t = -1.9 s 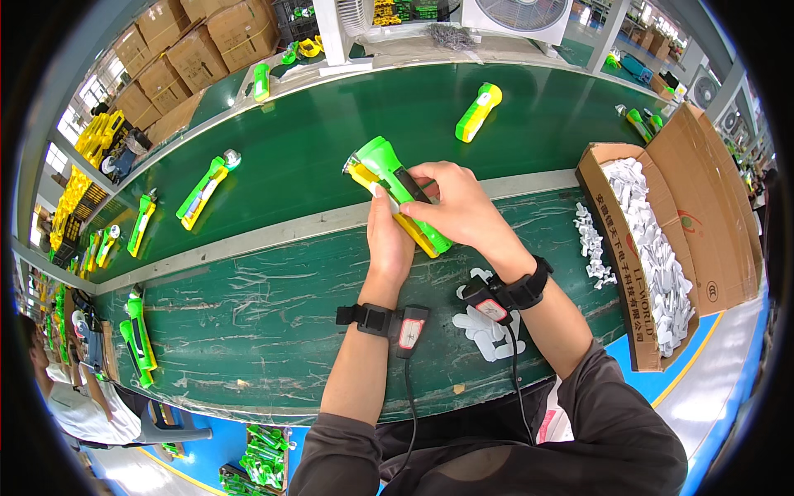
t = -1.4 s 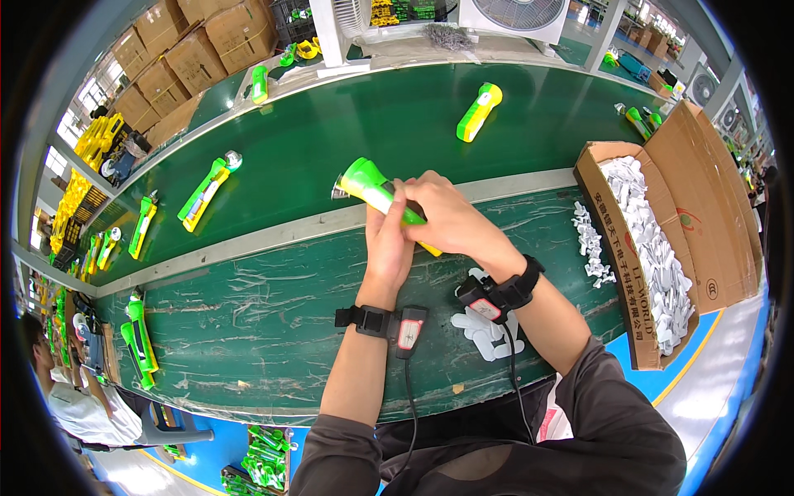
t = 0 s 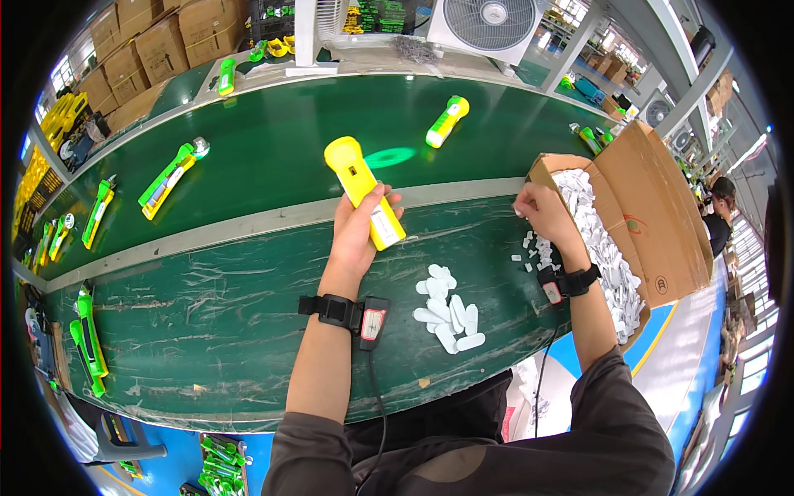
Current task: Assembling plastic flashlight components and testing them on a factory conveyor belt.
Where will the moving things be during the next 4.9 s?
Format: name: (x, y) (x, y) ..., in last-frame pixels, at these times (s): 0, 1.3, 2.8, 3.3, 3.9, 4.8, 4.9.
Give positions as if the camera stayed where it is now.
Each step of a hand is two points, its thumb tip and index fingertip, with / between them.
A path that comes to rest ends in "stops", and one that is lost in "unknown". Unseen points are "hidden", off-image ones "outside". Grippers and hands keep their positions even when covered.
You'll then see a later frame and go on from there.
green and yellow flashlight: (363, 192) (359, 198) (379, 208) (376, 208) (425, 200) (404, 113) (407, 116)
small white switch button: (517, 212) (523, 215) (375, 186) (368, 185) (359, 185) hidden hidden
left hand: (378, 188)/(376, 186) (378, 197)/(376, 189) (401, 224)/(393, 197) (349, 186)/(380, 206) (342, 190)/(376, 193) (371, 127)/(365, 98) (378, 129)/(370, 106)
right hand: (519, 208)/(522, 208) (521, 218)/(527, 210) (376, 180)/(375, 168) (499, 158)/(441, 147) (494, 160)/(449, 144) (488, 165)/(450, 145) (488, 166)/(449, 147)

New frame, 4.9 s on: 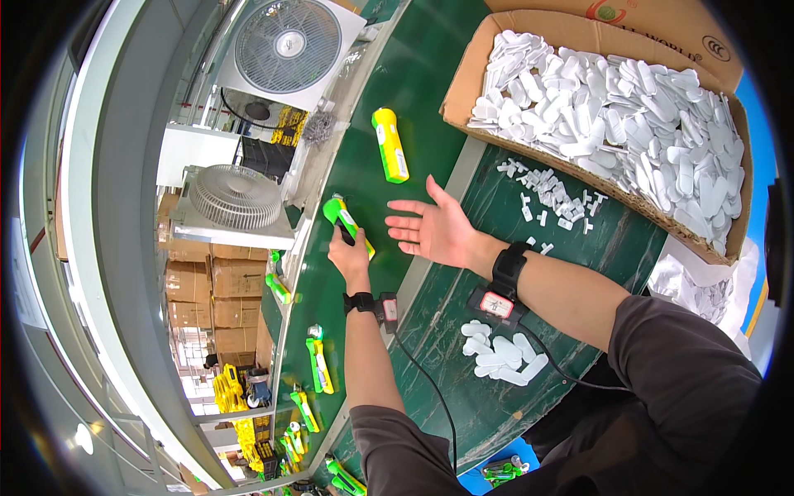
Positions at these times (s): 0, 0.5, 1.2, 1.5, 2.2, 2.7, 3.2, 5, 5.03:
green and yellow flashlight: (319, 363) (319, 363) (328, 351) (321, 322) (376, 279) (367, 293) (364, 294) (373, 290) (373, 290)
left hand: (361, 231)/(340, 224) (318, 337)/(293, 335) (338, 363)/(330, 365) (333, 331)/(332, 322) (364, 294)/(375, 269) (359, 311)/(362, 281) (367, 307)/(362, 287) (379, 301)/(372, 286) (378, 300)/(372, 284)
right hand: (430, 175)/(392, 207) (432, 173)/(397, 203) (435, 174)/(407, 200) (422, 178)/(397, 203) (393, 248)/(386, 246) (401, 310)/(380, 272) (403, 293)/(383, 272) (406, 285)/(401, 276) (406, 285)/(401, 276)

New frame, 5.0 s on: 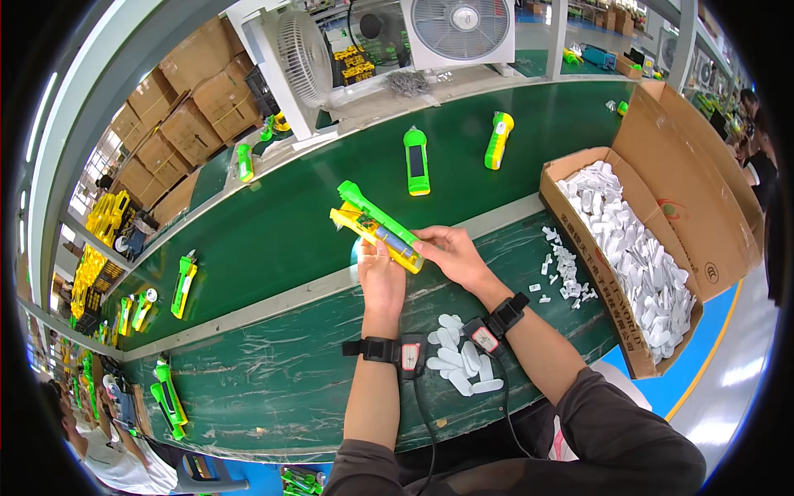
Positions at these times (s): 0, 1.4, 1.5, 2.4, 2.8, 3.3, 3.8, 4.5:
green and yellow flashlight: (378, 227) (386, 237) (386, 237) (384, 230) (382, 228) (384, 230) (399, 236) (400, 239)
white oval plastic cover: hidden (443, 340) (442, 339) (373, 231) (373, 237) (375, 238) (384, 232) (384, 232)
left hand: (378, 238)/(376, 222) (395, 232)/(394, 223) (394, 232)/(393, 223) (409, 230)/(399, 216) (411, 230)/(401, 218) (410, 235)/(399, 218) (393, 229)/(401, 217) (387, 232)/(398, 217)
right hand: (414, 246)/(409, 236) (447, 342)/(449, 327) (446, 341)/(448, 327) (376, 230)/(382, 220) (381, 237)/(387, 233) (390, 249)/(381, 234) (426, 260)/(423, 237) (425, 267)/(425, 249)

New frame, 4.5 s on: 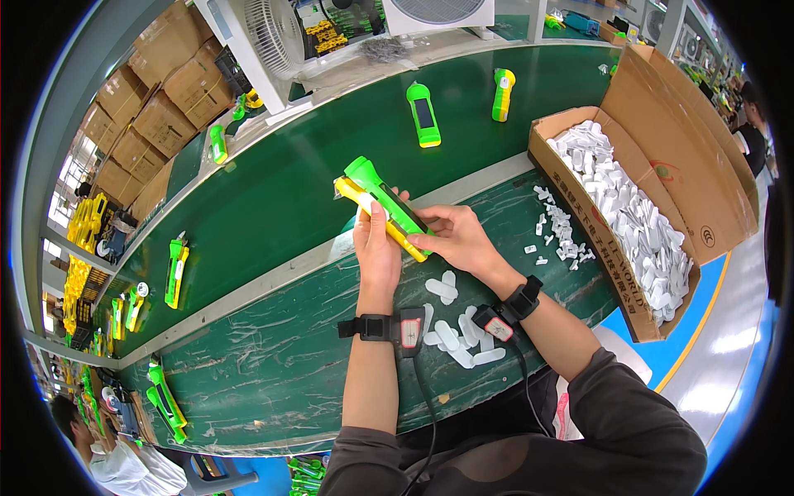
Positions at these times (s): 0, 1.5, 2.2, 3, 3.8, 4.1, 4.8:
green and yellow flashlight: (385, 210) (381, 221) (383, 230) (392, 234) (388, 234) (413, 242) (421, 244)
small white switch button: hidden hidden hidden hidden hidden (461, 206) (426, 222)
left hand: (370, 203)/(381, 186) (371, 204)/(379, 199) (318, 218)/(346, 199) (396, 215)/(391, 204) (385, 213)/(387, 203) (422, 229)/(424, 210) (441, 245)/(431, 211)
right hand: (413, 238)/(412, 219) (411, 256)/(407, 223) (416, 244)/(412, 246) (523, 243)/(528, 210) (529, 254)/(526, 232) (466, 213)/(468, 203) (431, 218)/(430, 221)

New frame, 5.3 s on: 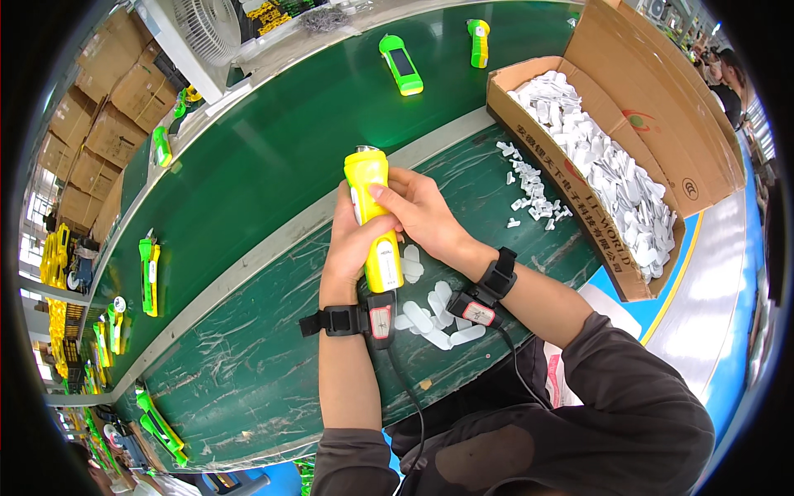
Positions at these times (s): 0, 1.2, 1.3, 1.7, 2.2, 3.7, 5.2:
green and yellow flashlight: (375, 219) (364, 202) (362, 188) (302, 140) (309, 117) stops
green and yellow flashlight: (149, 274) (149, 274) (149, 274) (149, 274) (149, 274) (293, 170) (333, 203)
small white switch button: (372, 192) (338, 184) (325, 174) hidden hidden hidden hidden
left hand: (396, 214)/(374, 174) (342, 210)/(349, 175) (328, 194)/(329, 167) (285, 140)/(253, 134) (249, 132)/(221, 130) (289, 225)/(272, 221) (311, 216)/(327, 195)
right hand: (374, 188)/(367, 182) (400, 155)/(354, 169) (407, 151)/(353, 167) (418, 140)/(367, 152) (408, 141)/(359, 155) (363, 170)/(346, 167) (371, 222)/(368, 189)

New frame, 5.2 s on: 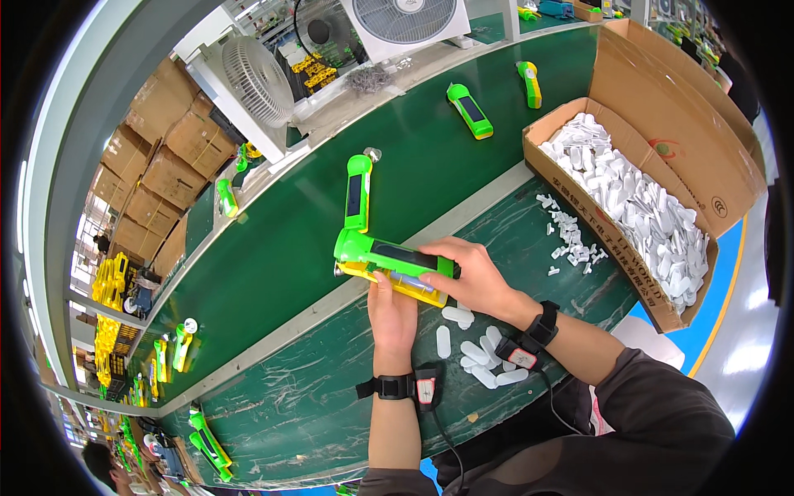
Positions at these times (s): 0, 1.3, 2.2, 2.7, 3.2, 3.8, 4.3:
green and yellow flashlight: (395, 265) (393, 260) (368, 286) (375, 277) (374, 283) (362, 281) (355, 281)
white oval plastic cover: hidden hidden (438, 318) (439, 293) (428, 252) (365, 277) (360, 280)
left hand: (375, 272)/(389, 253) (401, 277)/(392, 253) (366, 285)/(359, 273) (374, 276)/(374, 268) (381, 279)/(368, 268) (401, 263)/(376, 248) (372, 271)/(374, 256)
right hand: (427, 277)/(424, 249) (427, 263)/(423, 256) (447, 323)/(452, 311) (447, 295)/(452, 289) (431, 248)/(436, 246) (366, 277)/(375, 267) (369, 280)/(374, 272)

